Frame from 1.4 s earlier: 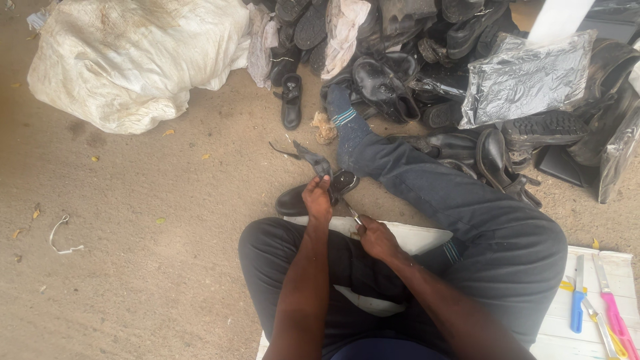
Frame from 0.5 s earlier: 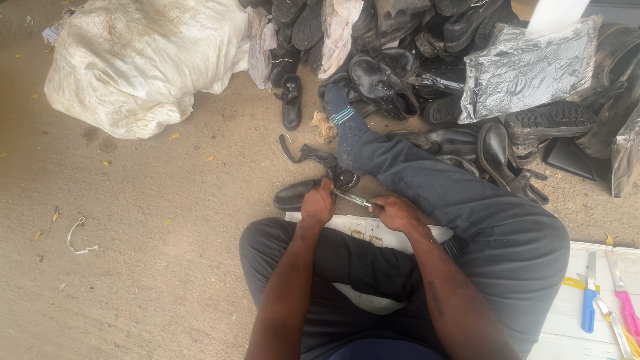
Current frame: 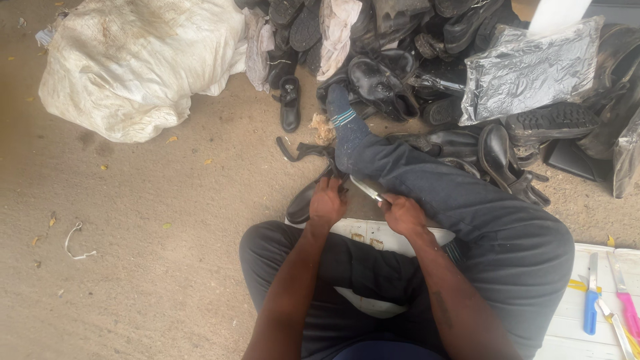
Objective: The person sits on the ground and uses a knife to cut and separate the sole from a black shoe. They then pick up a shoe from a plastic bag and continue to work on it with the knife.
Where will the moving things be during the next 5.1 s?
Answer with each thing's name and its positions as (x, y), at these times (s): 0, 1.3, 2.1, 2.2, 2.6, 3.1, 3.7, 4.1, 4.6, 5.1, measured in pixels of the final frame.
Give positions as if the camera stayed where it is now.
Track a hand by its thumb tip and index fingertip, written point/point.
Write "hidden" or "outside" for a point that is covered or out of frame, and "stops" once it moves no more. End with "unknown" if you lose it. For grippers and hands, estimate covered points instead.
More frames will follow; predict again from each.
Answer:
knife with dark handle: (372, 193) (366, 195) (359, 188) (358, 187) (355, 195) (354, 199) (351, 208) (345, 218) (362, 218) (369, 201)
black shoe with stitched sole: (312, 197) (316, 191) (317, 190) (318, 190) (316, 189) (318, 191) (319, 188) (320, 188) (332, 193) (343, 196)
left hand: (346, 192)/(342, 180) (345, 183)/(340, 182) (346, 181)/(343, 181) (347, 181)/(343, 181) (344, 178)/(340, 180) (341, 176)/(337, 176) (336, 174)/(332, 173) (328, 171)/(324, 170) (342, 206)/(338, 199) (354, 189)/(349, 187)
right hand: (381, 202)/(382, 195) (373, 204)/(372, 200) (367, 198)/(369, 201) (364, 199)/(366, 199) (356, 202)/(359, 203) (356, 209)/(358, 209) (355, 221)/(356, 218) (351, 230)/(351, 225) (367, 227)/(367, 222) (373, 209)/(371, 204)

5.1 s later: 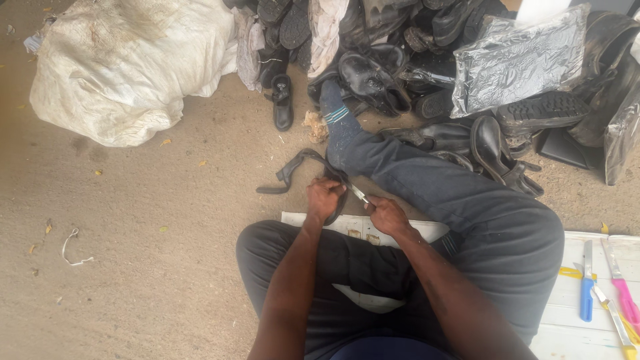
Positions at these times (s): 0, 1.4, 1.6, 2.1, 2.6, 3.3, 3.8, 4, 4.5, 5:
knife with dark handle: (361, 196) (331, 247) (335, 251) (334, 180) (340, 205) (351, 212) (367, 197) (365, 194) (372, 197) (366, 194)
black leather shoe upper with strap: (305, 157) (298, 163) (302, 161) (305, 159) (299, 178) (292, 197) (298, 176) (306, 171) stops
left hand: (346, 185)/(342, 182) (323, 170)/(327, 169) (325, 174)/(324, 175) (316, 186)/(312, 187) (312, 193)/(306, 193) (299, 200)/(292, 199) (334, 191)/(320, 175) (348, 208)/(331, 185) (354, 208)/(334, 189) (355, 204)/(335, 189)
right hand: (365, 203)/(363, 199) (333, 266)/(336, 265) (344, 265)/(345, 259) (337, 190)/(338, 182) (347, 212)/(345, 213) (368, 217)/(361, 214) (373, 205)/(374, 203) (372, 200)/(368, 196) (383, 207)/(384, 208) (374, 202)/(373, 203)

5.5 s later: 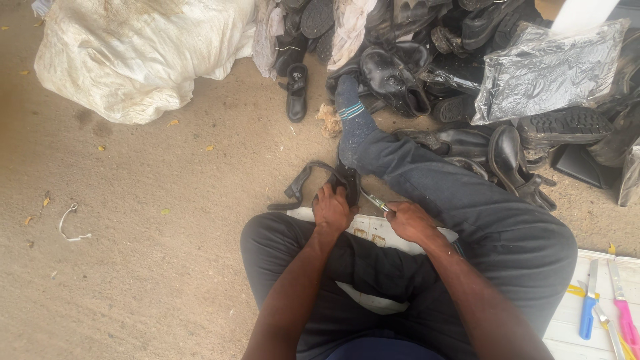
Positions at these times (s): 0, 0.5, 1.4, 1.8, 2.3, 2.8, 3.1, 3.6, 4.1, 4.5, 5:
knife with dark handle: (378, 203) (373, 195) (368, 197) (390, 191) (379, 203) (387, 188) (397, 187) (374, 171) (367, 174) (390, 180) (384, 204)
black shoe with stitched sole: (347, 187) (346, 187) (346, 183) (345, 189) (345, 189) (351, 191) (342, 205) hidden hidden hidden hidden
small black buckle shoe: (297, 92) (297, 92) (297, 92) (297, 92) (297, 92) (297, 92) (297, 92) (297, 92) (301, 138) (322, 159) (334, 166)
left hand: (359, 210)/(343, 191) (359, 206)/(342, 188) (355, 192)/(344, 187) (314, 181)/(306, 176) outside (352, 200)/(337, 201) (332, 206)/(332, 212) (253, 39)/(247, 30) (317, 114)/(305, 128) (323, 164)/(318, 152) (342, 177)/(334, 164)
right hand: (388, 214)/(388, 217) (382, 206)/(379, 200) (379, 206)/(376, 199) (400, 204)/(397, 196) (391, 218)/(388, 210) (394, 201)/(393, 190) (408, 204)/(408, 189) (383, 184)/(382, 170) (379, 186)/(376, 173) (399, 196)/(400, 180) (389, 217)/(388, 201)

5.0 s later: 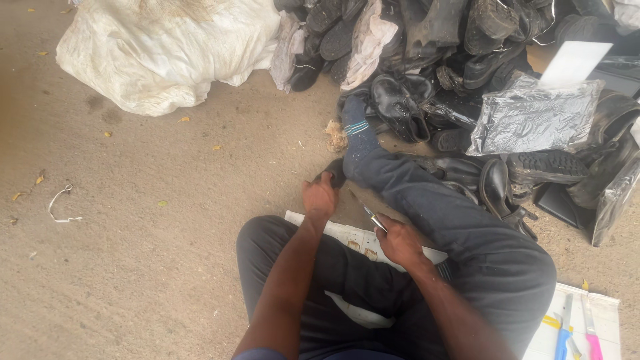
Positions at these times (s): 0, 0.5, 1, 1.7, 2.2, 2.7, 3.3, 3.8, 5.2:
knife with dark handle: (374, 217) (350, 191) (356, 201) (349, 194) (346, 199) (338, 203) (331, 218) (327, 230) (350, 217)
left hand: (337, 188)/(331, 175) (334, 186)/(327, 174) (331, 182)/(324, 177) (332, 182)/(321, 176) (331, 181)/(319, 175) (330, 181)/(317, 173) (329, 176)/(315, 171) (329, 178)/(315, 168) (345, 200)/(339, 193)
right hand: (377, 229)/(378, 215) (354, 199)/(352, 187) (365, 214)/(363, 200) (352, 201)/(350, 195) (353, 209)/(349, 205) (342, 209)/(337, 206) (332, 225)/(329, 227) (331, 244)/(332, 248) (351, 225)/(352, 218)

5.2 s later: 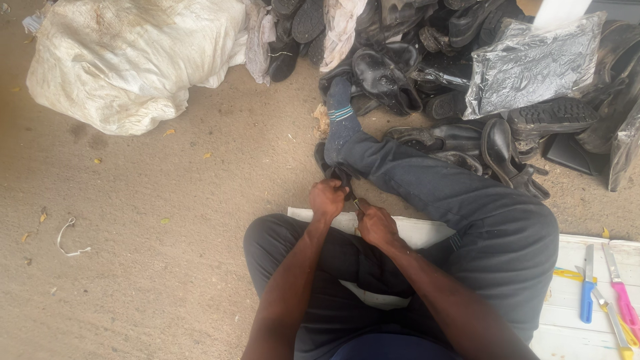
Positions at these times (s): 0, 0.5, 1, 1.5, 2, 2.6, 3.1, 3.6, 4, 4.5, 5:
knife with dark handle: (356, 204) (355, 207) (352, 208) (350, 207) (367, 210) (356, 191) (349, 206) (347, 201) (347, 199) (346, 189) (344, 200)
small black buckle shoe: (334, 173) (335, 173) (336, 170) (339, 171) (325, 193) (326, 187) (326, 184) stops
left hand: (348, 187)/(340, 181) (349, 185)/(345, 182) (347, 174)/(345, 174) (349, 175)/(345, 176) (349, 190)/(348, 186) (344, 173)/(338, 175) (337, 166)/(336, 166) (330, 165)/(331, 165) (327, 163)/(327, 160) (325, 163)/(325, 159) (322, 164)/(322, 161)
right hand: (358, 212)/(358, 205) (355, 218)/(355, 210) (350, 218)/(351, 211) (349, 215)/(345, 211) (369, 219)/(370, 217) (360, 201)/(361, 205) (353, 219)/(355, 217) (349, 214)/(352, 210) (353, 212)/(355, 212) (347, 198)/(350, 200) (346, 210)/(348, 205)

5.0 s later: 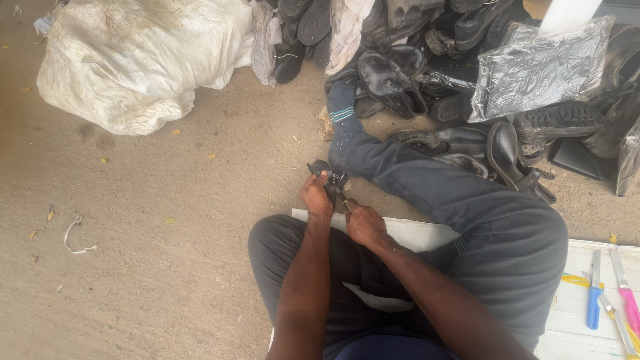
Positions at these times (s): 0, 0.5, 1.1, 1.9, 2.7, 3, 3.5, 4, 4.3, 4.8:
knife with dark handle: (346, 203) (354, 218) (368, 207) (359, 213) (367, 248) (366, 251) (364, 206) (348, 201) (356, 210) (366, 208)
small black buckle shoe: (328, 183) (331, 185) (341, 184) (343, 176) (350, 190) (354, 191) (342, 195) (338, 192) (336, 193) (348, 198)
left hand: (325, 167)/(325, 164) (334, 188)/(322, 180) (353, 195)/(349, 191) (350, 188)/(348, 186) (353, 187)/(353, 184) (346, 185)/(348, 185) (341, 194)/(329, 194) (334, 193)/(328, 197) (332, 199)/(328, 202) (346, 214)/(345, 217)
right hand: (348, 213)/(351, 208) (361, 231)/(360, 227) (367, 210)/(366, 199) (365, 221)/(365, 231) (367, 262)/(371, 260) (361, 272)/(358, 270) (370, 222)/(370, 204) (358, 214)/(354, 200) (365, 217)/(356, 204) (371, 214)/(362, 205)

